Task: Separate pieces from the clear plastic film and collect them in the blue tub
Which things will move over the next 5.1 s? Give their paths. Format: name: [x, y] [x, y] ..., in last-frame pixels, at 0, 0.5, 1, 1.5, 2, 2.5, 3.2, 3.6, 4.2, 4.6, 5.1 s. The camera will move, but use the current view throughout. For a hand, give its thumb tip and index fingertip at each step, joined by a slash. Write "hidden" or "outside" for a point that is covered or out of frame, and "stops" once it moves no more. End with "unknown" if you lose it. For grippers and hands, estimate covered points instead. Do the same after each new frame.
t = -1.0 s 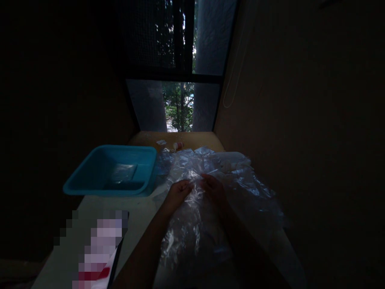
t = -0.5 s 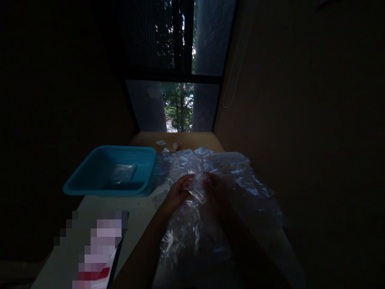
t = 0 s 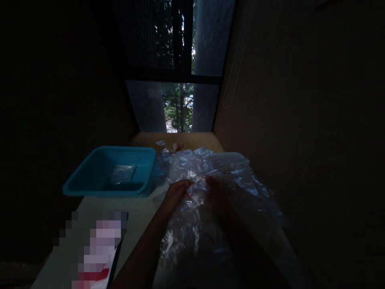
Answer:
small clear plastic film piece: [199, 185] [196, 191] [195, 193] [195, 191] [193, 187] [194, 189] [190, 189] [193, 196] [191, 188] [189, 192] [188, 194]
left hand: [189, 184]/[193, 184] [193, 188]/[194, 183] [192, 185]/[190, 192] [188, 181]/[190, 187] [187, 186]/[189, 175] [190, 187]/[190, 176] [187, 184]/[191, 181] [191, 186]/[191, 188] [188, 181]/[190, 185] [184, 178]/[180, 172] [182, 180]/[183, 178]

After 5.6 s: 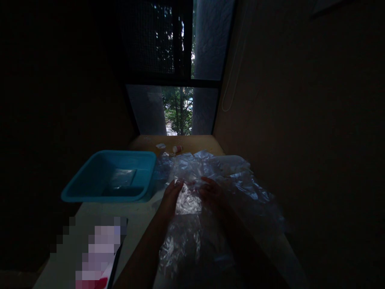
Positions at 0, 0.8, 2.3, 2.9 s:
left hand: [184, 183]/[188, 178] [188, 184]/[191, 186] [185, 183]/[185, 181] [182, 182]/[187, 183]
right hand: [202, 191]/[203, 179] [200, 191]/[208, 174] [200, 189]/[201, 191] [209, 186]/[207, 187]

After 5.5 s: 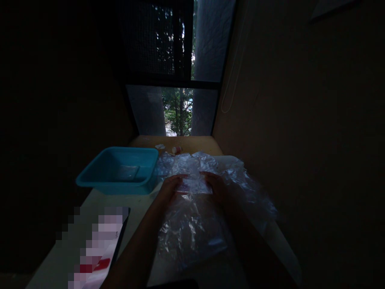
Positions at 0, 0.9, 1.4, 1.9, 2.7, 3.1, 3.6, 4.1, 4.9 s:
small clear plastic film piece: [194, 184] [192, 192] [192, 193] [195, 192] [192, 191] [192, 190] [193, 189] [190, 195] [188, 186]
left hand: [183, 181]/[187, 176] [191, 182]/[190, 183] [191, 183]/[190, 183] [190, 181]/[186, 183] [188, 179]/[187, 182] [189, 180]/[189, 180] [188, 181]/[189, 182] [183, 177]/[193, 181] [189, 180]/[187, 180]
right hand: [207, 177]/[200, 174] [199, 183]/[195, 176] [200, 182]/[196, 176] [203, 178]/[199, 183] [199, 181]/[202, 187] [200, 181]/[201, 185] [201, 181]/[196, 179] [202, 187]/[199, 187] [195, 185]/[197, 188]

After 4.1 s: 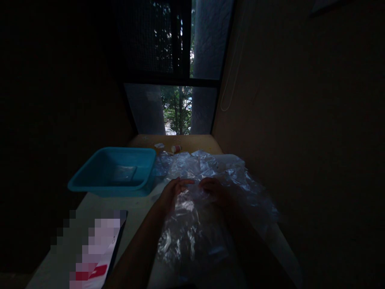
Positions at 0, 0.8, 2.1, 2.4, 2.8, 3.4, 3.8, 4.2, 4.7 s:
small clear plastic film piece: [189, 197] [188, 188] [192, 180] [192, 181] [192, 183] [191, 188] [191, 189] [191, 188] [192, 192]
left hand: [183, 179]/[192, 183] [189, 181]/[187, 181] [189, 182]/[190, 184] [189, 181]/[190, 185] [190, 182]/[190, 185] [190, 183]/[191, 179] [187, 186]/[190, 184] [186, 186]/[188, 181] [188, 181]/[190, 185]
right hand: [203, 188]/[200, 188] [195, 186]/[197, 190] [193, 187]/[195, 187] [191, 193]/[191, 181] [196, 184]/[198, 189] [197, 183]/[199, 187] [198, 185]/[198, 188] [199, 184]/[197, 186] [196, 183]/[199, 189]

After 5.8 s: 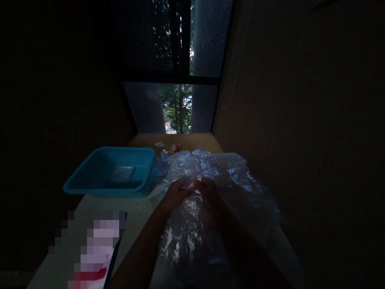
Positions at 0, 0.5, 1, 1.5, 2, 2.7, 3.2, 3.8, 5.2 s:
left hand: [195, 190]/[194, 185] [189, 182]/[191, 184] [186, 178]/[184, 187] [190, 183]/[189, 190] [189, 183]/[191, 187] [185, 188]/[189, 183] [185, 183]/[188, 176] [191, 184]/[190, 188] [189, 181]/[189, 185]
right hand: [194, 184]/[200, 191] [194, 186]/[197, 191] [192, 189]/[199, 194] [194, 186]/[196, 190] [195, 186]/[196, 187] [202, 185]/[199, 184] [198, 184]/[199, 173] [195, 183]/[196, 187] [198, 179]/[200, 185]

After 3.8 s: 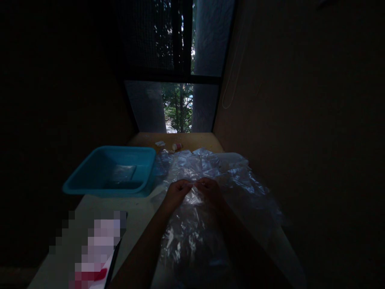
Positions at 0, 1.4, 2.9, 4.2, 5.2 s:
left hand: [192, 185]/[191, 188] [190, 181]/[189, 185] [182, 177]/[181, 188] [188, 180]/[189, 185] [188, 179]/[188, 184]
right hand: [196, 184]/[197, 187] [199, 180]/[201, 186] [196, 186]/[200, 194] [199, 180]/[201, 188] [200, 179]/[202, 187]

